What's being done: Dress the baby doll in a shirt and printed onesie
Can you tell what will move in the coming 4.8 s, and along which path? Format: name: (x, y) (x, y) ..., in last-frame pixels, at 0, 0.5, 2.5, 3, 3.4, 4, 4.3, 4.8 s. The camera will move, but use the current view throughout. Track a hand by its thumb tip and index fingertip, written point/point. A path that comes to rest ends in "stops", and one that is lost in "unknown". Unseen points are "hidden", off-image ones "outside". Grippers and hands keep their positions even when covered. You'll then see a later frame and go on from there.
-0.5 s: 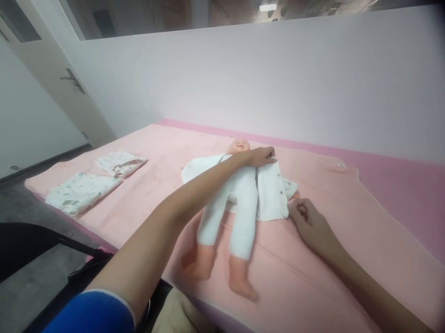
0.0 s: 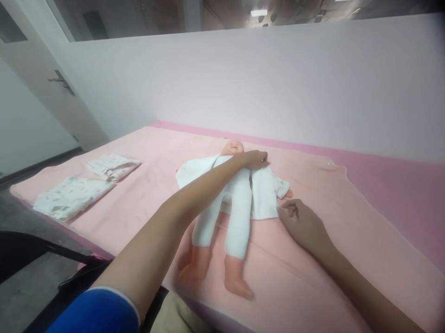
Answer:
white baby shirt: (264, 191) (265, 191) (264, 211) stops
left hand: (271, 164)/(265, 162) (270, 163)/(265, 162) (81, 291)/(63, 304) (79, 292)/(68, 302) (84, 288)/(68, 301) (83, 290)/(67, 303) (82, 290)/(68, 302) (79, 292)/(68, 303)
right hand: (280, 211)/(285, 209) (278, 214)/(290, 216) outside outside outside outside outside outside

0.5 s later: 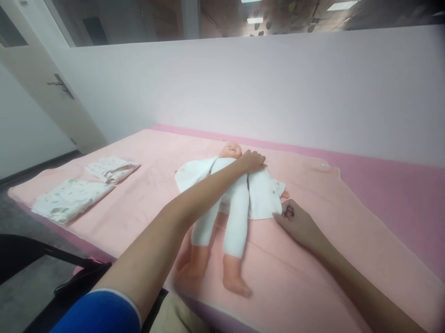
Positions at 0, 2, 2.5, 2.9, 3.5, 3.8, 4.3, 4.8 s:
white baby shirt: (263, 192) (261, 211) stops
left hand: (267, 165)/(262, 165) (78, 296)/(59, 309) (76, 296)/(64, 307) (81, 292)/(64, 306) (80, 294)/(63, 308) (79, 295)/(64, 308) (76, 297)/(64, 308) (76, 297)/(63, 308)
right hand: (275, 215)/(287, 216) outside outside outside outside outside outside outside

